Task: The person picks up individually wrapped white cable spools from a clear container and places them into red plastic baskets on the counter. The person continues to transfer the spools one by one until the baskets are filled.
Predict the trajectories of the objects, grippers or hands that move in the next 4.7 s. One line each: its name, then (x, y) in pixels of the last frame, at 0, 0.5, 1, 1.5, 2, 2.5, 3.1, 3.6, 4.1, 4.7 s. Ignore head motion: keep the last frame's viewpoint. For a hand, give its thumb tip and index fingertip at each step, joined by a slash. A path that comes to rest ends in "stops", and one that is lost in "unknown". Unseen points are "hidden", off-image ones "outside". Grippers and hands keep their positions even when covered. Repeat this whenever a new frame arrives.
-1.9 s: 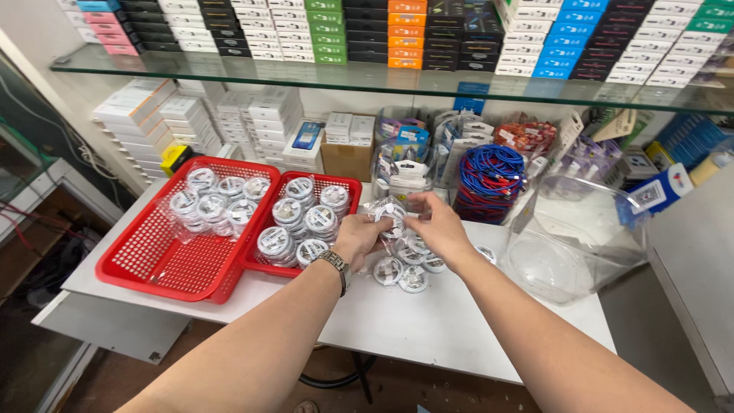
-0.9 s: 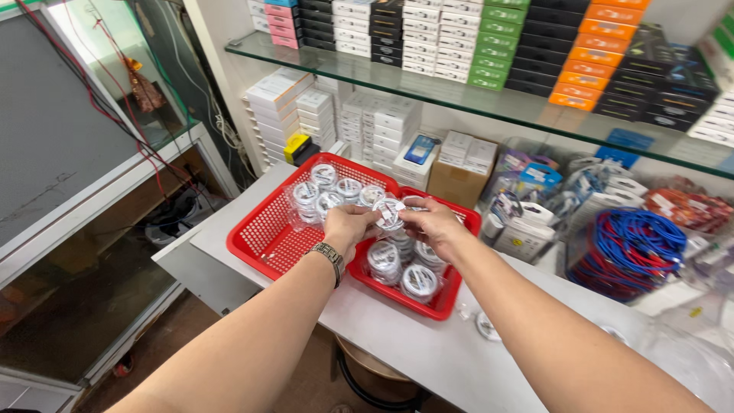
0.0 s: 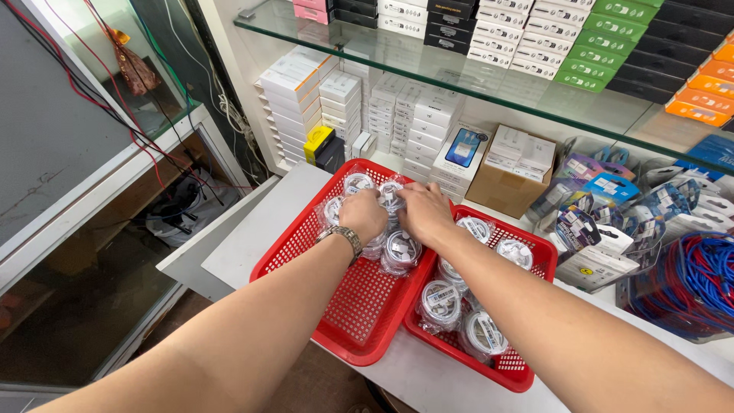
wrapped white cable spool: hidden hidden hidden (652, 376) (645, 370) (663, 363) (618, 318) (443, 256) (388, 202) (396, 198)
left hand: (379, 208)/(377, 196) (397, 200)/(394, 192) (564, 288)/(569, 277) (637, 355)/(619, 343) (644, 366)/(631, 358) (658, 372)/(652, 368) (633, 331)/(618, 321) (438, 269)/(433, 264) (377, 212)/(369, 203) (389, 202)/(384, 191)
right hand: (403, 217)/(400, 196) (415, 207)/(414, 192) (567, 290)/(562, 271) (687, 380)/(670, 371) (662, 382)/(656, 375) (714, 391)/(698, 375) (665, 341)/(640, 329) (473, 282)/(482, 250) (397, 223)/(397, 199) (409, 202)/(413, 183)

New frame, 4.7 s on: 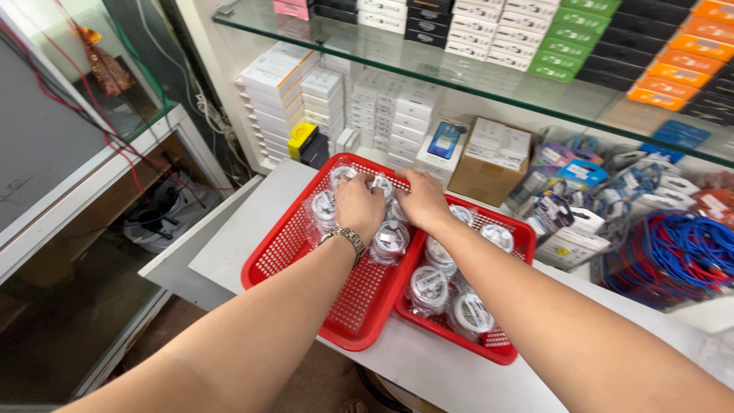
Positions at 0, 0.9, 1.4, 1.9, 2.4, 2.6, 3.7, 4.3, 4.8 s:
wrapped white cable spool: (557, 354) (557, 354) (559, 358) (606, 370) (543, 305) (484, 281) (325, 196) stops
left hand: (375, 190)/(369, 179) (594, 332)/(580, 323) (565, 370)/(560, 367) (622, 388)/(621, 386) (558, 329)/(549, 319) (494, 303)/(485, 293) (313, 207)/(307, 200) (362, 211)/(354, 198) (533, 291)/(536, 284)
right hand: (395, 190)/(397, 170) (622, 339)/(607, 333) (602, 380)/(591, 374) (660, 395)/(638, 381) (600, 336)/(584, 321) (528, 308)/(514, 288) (335, 202)/(333, 185) (378, 191)/(378, 182) (540, 285)/(532, 278)

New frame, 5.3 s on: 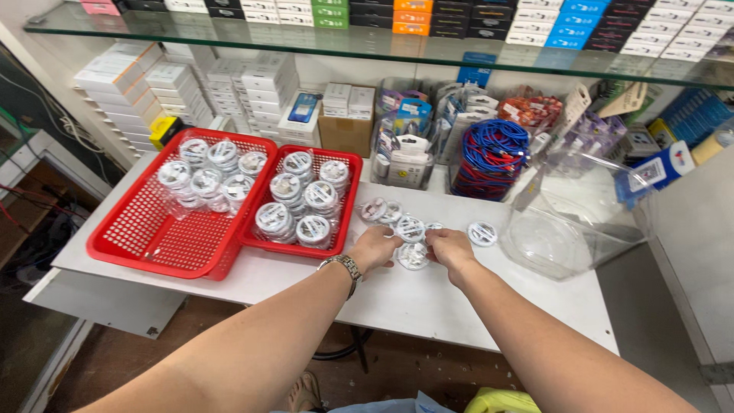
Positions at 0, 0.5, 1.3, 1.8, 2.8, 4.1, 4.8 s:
wrapped white cable spool: (413, 255) (417, 258) (324, 197) (226, 183) (203, 174) stops
left hand: (402, 239)/(394, 233) (408, 260)/(404, 253) (313, 198)/(309, 192) (202, 189)/(199, 184) (175, 171)/(165, 160) (461, 215)/(458, 196) (475, 229)/(475, 222)
right hand: (428, 238)/(423, 235) (429, 256)/(429, 254) (340, 192)/(341, 182) (237, 179)/(233, 173) (207, 175)/(205, 156) (486, 238)/(482, 239) (491, 239)/(490, 240)

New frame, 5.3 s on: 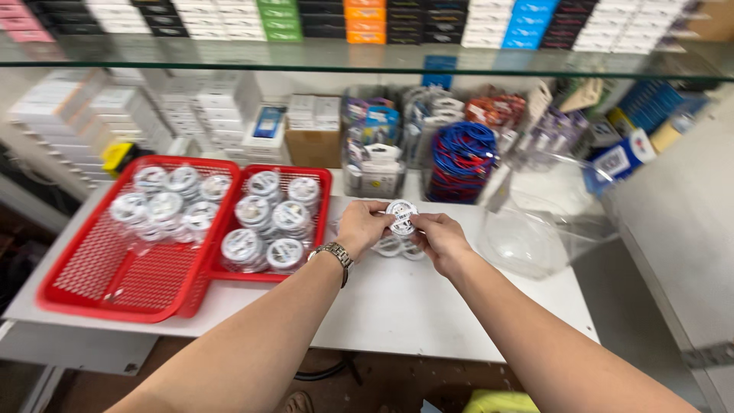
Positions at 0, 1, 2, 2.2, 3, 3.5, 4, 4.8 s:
wrapped white cable spool: (400, 216) (208, 191) (213, 187) stops
wrapped white cable spool: (388, 244) hidden hidden hidden (382, 240) (377, 229) (279, 214) (188, 215)
left hand: (391, 219)/(391, 209) (176, 196)/(171, 189) (223, 172)/(223, 169) (293, 187)/(294, 185) (372, 247)/(373, 246) (369, 231)/(364, 226) (265, 221)/(259, 212) (179, 223)/(175, 223)
right hand: (413, 216)/(416, 218) (210, 193)/(216, 178) (250, 174)/(254, 169) (311, 188)/(313, 183) (392, 245)/(395, 230) (389, 231)/(384, 224) (292, 215)/(288, 201) (183, 223)/(184, 205)

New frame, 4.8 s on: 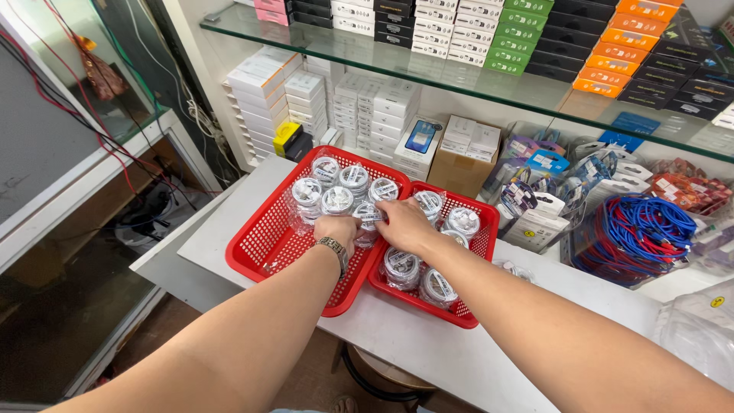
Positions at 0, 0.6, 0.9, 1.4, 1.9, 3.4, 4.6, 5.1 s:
wrapped white cable spool: (583, 323) (583, 323) (583, 323) (583, 323) (593, 323) (371, 212) stops
wrapped white cable spool: hidden hidden hidden (558, 299) (558, 299) (558, 299) (558, 299) (542, 304)
left hand: (362, 219)/(356, 217) (394, 199)/(386, 197) (504, 241)/(498, 240) (575, 325)/(566, 321) (581, 319)/(579, 312) (363, 214)/(357, 207) (549, 294)/(542, 292) (536, 303)/(532, 305)
right hand: (376, 224)/(376, 205) (412, 211)/(416, 201) (515, 263)/(514, 253) (611, 334)/(615, 322) (610, 326)/(600, 319) (392, 218)/(384, 203) (586, 309)/(578, 300) (560, 308)/(559, 289)

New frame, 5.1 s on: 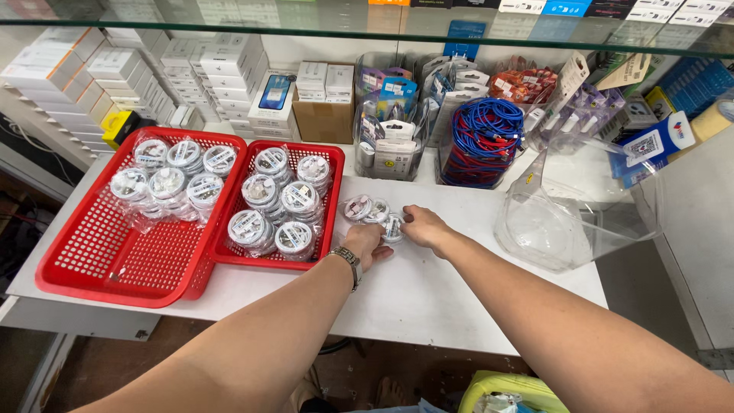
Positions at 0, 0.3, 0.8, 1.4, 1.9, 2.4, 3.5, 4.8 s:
wrapped white cable spool: (391, 227) (406, 241) (339, 203) (165, 181) (117, 143) (120, 144) (141, 149) (141, 149)
wrapped white cable spool: (375, 211) (375, 211) hidden hidden hidden hidden (370, 206) (300, 172)
left hand: (385, 228)/(385, 231) (398, 239)/(395, 241) (326, 201)/(326, 203) (150, 187)/(145, 188) (103, 147)/(100, 144) (105, 149)/(97, 141) (361, 221)/(360, 208) (282, 177)/(276, 173)
right hand: (403, 226)/(405, 209) (415, 232)/(415, 234) (351, 198)/(344, 198) (178, 182)/(177, 165) (134, 147)/(123, 131) (145, 144)/(127, 126) (379, 213)/(374, 186) (315, 170)/(318, 160)

